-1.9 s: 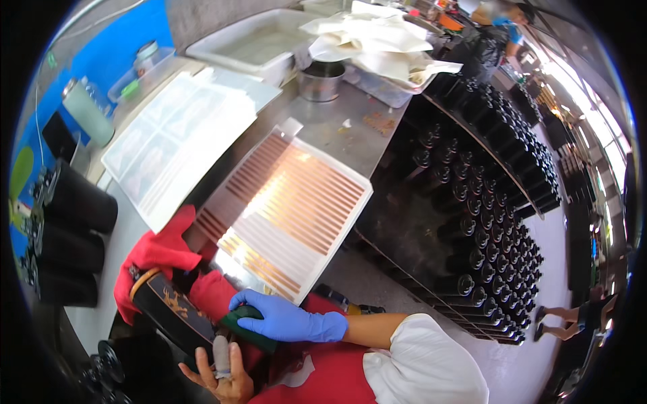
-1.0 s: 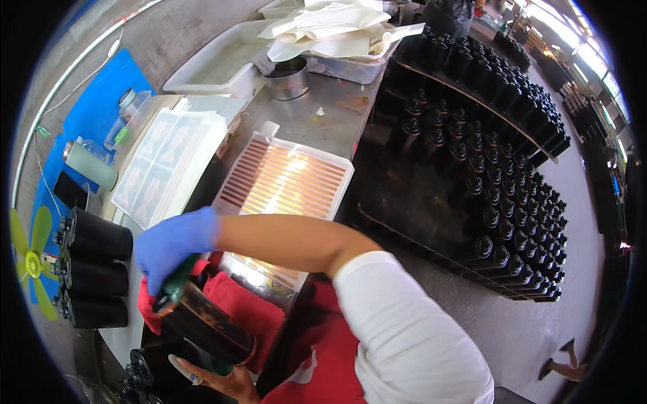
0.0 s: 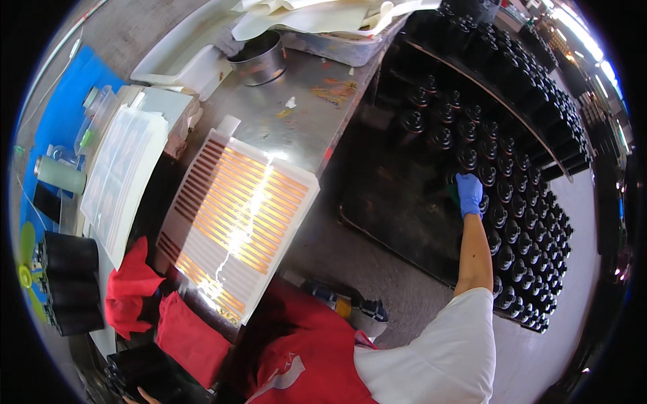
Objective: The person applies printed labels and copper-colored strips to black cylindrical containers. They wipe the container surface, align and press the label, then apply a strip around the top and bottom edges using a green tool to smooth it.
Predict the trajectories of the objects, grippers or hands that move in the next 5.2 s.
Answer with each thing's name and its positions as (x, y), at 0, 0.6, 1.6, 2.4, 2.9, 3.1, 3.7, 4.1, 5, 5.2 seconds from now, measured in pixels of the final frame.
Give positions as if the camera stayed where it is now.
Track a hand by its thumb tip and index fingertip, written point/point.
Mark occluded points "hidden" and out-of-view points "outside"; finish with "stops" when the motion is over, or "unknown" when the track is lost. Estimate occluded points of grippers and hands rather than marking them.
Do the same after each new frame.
black bottle: (144, 372) (152, 403) (148, 337) stops
green scraper: (454, 192) (399, 196) (147, 273) (141, 246) (134, 235) (132, 237) (139, 193) (196, 110) (223, 73) (180, 116)
translucent white cover sheet: (121, 177) (121, 177) (111, 191) (101, 193) (99, 195) (97, 198) (104, 191) (139, 130) outside outside
left hand: (139, 385)/(122, 396) outside (156, 336)/(126, 322) (100, 239)/(114, 243) (107, 238)/(118, 243) (111, 240)/(121, 243) (117, 248)/(124, 252) (118, 248)/(125, 255) (100, 272)/(107, 277) (116, 324)/(107, 323)
right hand: (456, 174)/(461, 180) (383, 166)/(380, 161) (129, 262)/(123, 254) (115, 234)/(119, 230) (111, 245)/(123, 243) (113, 248)/(121, 246) (112, 192)/(122, 189) (161, 94)/(176, 80) (189, 61)/(203, 59) (154, 119)/(177, 104)

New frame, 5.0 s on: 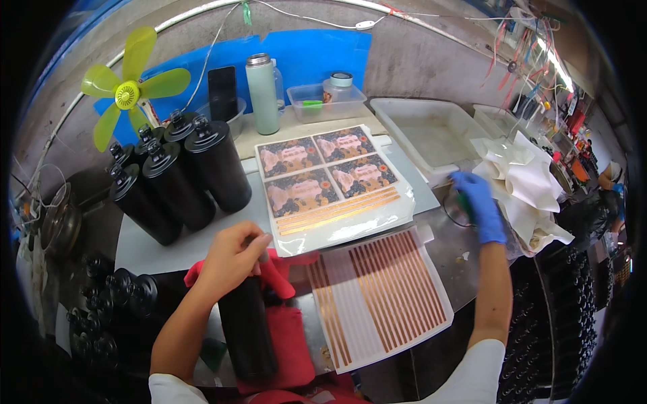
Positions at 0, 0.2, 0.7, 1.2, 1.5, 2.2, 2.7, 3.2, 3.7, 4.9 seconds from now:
green scraper: (464, 205) (408, 192) (400, 173) (342, 375) (292, 369) (289, 322) (297, 323) (284, 372) (286, 374) (288, 359)
ornate printed label: (362, 176) (362, 176) (367, 168) (251, 300) (248, 366) (252, 328) (258, 327) (256, 325) (253, 326) (250, 326)
left hand: (267, 239)/(264, 246) (229, 289)/(216, 275) (253, 341)/(236, 296) (237, 349)/(205, 303) (174, 353)/(224, 328) (219, 296)/(223, 298) (218, 300)/(215, 288) (237, 333)/(231, 296) (237, 324)/(228, 287) (244, 323)/(233, 286)
right hand: (458, 175)/(456, 177) (391, 172)/(410, 178) (395, 145)/(403, 144) (316, 304)/(315, 289) (256, 337)/(262, 325) (262, 291)/(268, 289) (279, 294)/(284, 279) (264, 351)/(276, 301) (264, 352)/(278, 302) (263, 331)/(266, 285)

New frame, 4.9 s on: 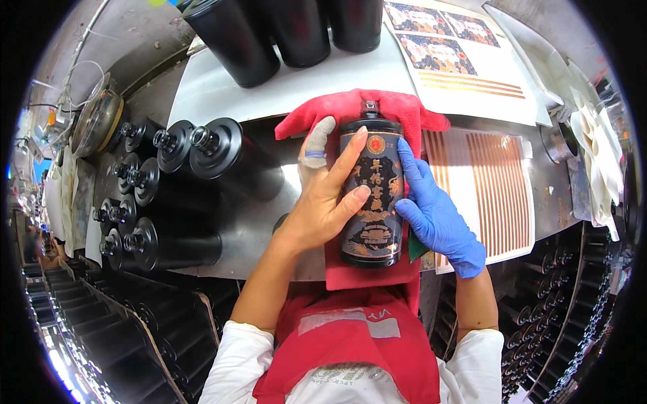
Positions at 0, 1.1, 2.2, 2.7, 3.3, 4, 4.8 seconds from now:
green scraper: (417, 245) (426, 206) (422, 201) (388, 94) (400, 174) (406, 186) (420, 208)
green scraper: (281, 224) (281, 224) (281, 224) (296, 230) (335, 174) (339, 187) (332, 219)
left hand: (368, 189)/(359, 134) (365, 147)/(359, 149) (341, 163)/(356, 144) (293, 237)/(278, 214) (343, 154)/(325, 141) (337, 175)/(322, 166) (323, 202)/(314, 195)
right hand: (392, 203)/(401, 142) (394, 146)/(393, 160) (437, 177)/(416, 170) (382, 115)/(375, 86) (402, 169)/(418, 140) (404, 181)/(419, 155) (422, 201)/(430, 182)

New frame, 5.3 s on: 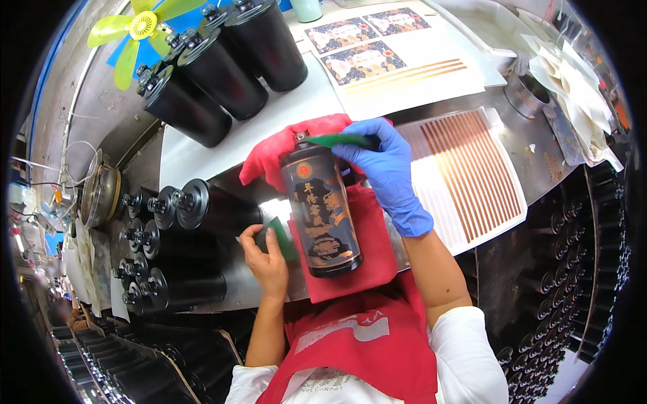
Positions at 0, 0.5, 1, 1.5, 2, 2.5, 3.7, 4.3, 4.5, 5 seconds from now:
green scraper: (342, 141) (327, 143) (335, 134) (380, 292) (478, 186) (470, 178) (480, 170) (479, 187) (461, 177) (447, 166)
green scraper: (278, 240) (273, 257) stops
ornate printed label: (321, 210) (320, 215) (334, 208) (335, 210) (336, 213) (334, 217) (338, 213) (331, 208) stops
copper strip: hidden hidden hidden hidden hidden (441, 98) (434, 118) (359, 190) (352, 161) (351, 157)
left hand: (272, 232)/(263, 228) (336, 264)/(311, 222) (342, 269)/(305, 235) (346, 267)/(301, 221) (346, 269)/(305, 221) (345, 273)/(306, 227) (346, 281)/(302, 220) (299, 214)/(300, 219) (288, 183)/(287, 184) (294, 172)/(291, 174)
right hand: (343, 154)/(353, 142) (328, 169)/(329, 154) (328, 157)/(332, 146) (387, 288)/(386, 278) (470, 136)/(473, 131) (466, 132)/(461, 117) (458, 130)/(451, 131) (438, 159)/(439, 160) (422, 141)/(424, 145) (413, 136)/(415, 141)

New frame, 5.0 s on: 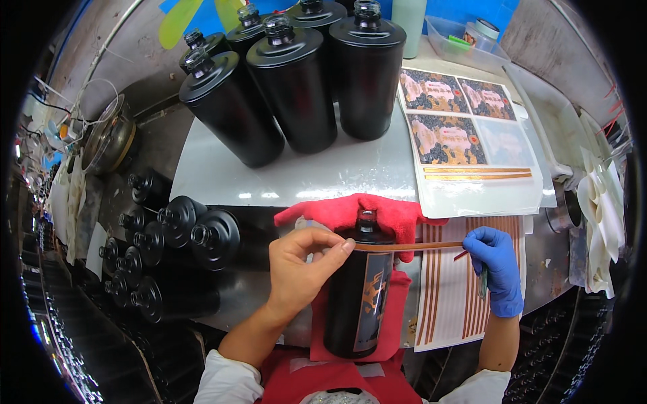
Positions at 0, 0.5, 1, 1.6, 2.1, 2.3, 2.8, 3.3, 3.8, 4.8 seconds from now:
green scraper: (483, 282) (480, 278) (477, 274) (466, 281) (462, 284) (432, 294) (422, 295) (425, 294) (445, 295) (443, 295)
ornate printed label: (373, 299) (373, 299) (373, 300) (350, 296) (345, 280) hidden hidden hidden (380, 298) (382, 295)
copper strip: (406, 246) (401, 245) (399, 246) (383, 240) (377, 243) (362, 244) (359, 245) (360, 246) (371, 246) (367, 247)
left hand: (346, 245)/(342, 246) (342, 239)/(333, 227) (345, 242)/(325, 234) (352, 360)/(334, 302) (362, 346)/(372, 322) (342, 356)/(318, 306) (359, 368)/(355, 319) (371, 360)/(375, 324) (351, 231)/(321, 187) (361, 246)/(326, 185)

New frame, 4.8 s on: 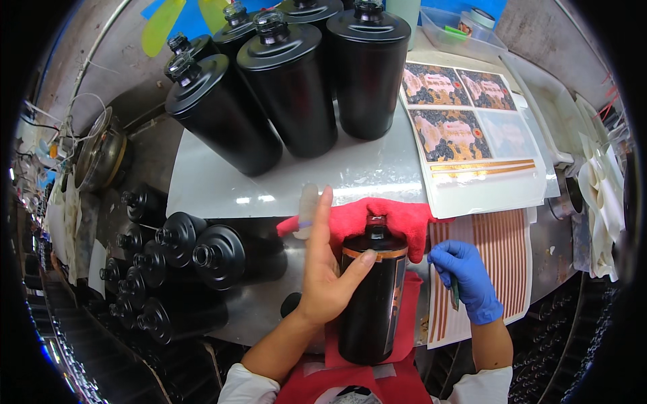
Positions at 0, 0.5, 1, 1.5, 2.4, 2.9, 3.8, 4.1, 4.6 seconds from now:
green scraper: (455, 293) (455, 294) (455, 295) (449, 281) (432, 262) (426, 262) (415, 260) (404, 260) (504, 266)
ornate printed label: (396, 301) (397, 302) (397, 303) (396, 306) (369, 301) (375, 301) (387, 301) (377, 305) (375, 295)
copper strip: (378, 254) (381, 254) (381, 252) (371, 251) (376, 241) (374, 239) (366, 237) (360, 235) (367, 233)
left hand: (372, 253)/(331, 191) (379, 248)/(342, 191) (368, 240)/(342, 191) (387, 250)/(337, 189) (362, 359)/(325, 297) (360, 365)/(322, 302) (371, 350)/(354, 312) (368, 344)/(351, 313) (364, 339)/(349, 308)
right hand: (433, 253)/(430, 260) (435, 255)/(431, 261) (435, 256)/(430, 264) (453, 269)/(446, 250) (434, 253)/(442, 228) (428, 253)/(435, 230) (419, 248)/(427, 223) (410, 251)/(418, 226) (523, 230)/(526, 211)

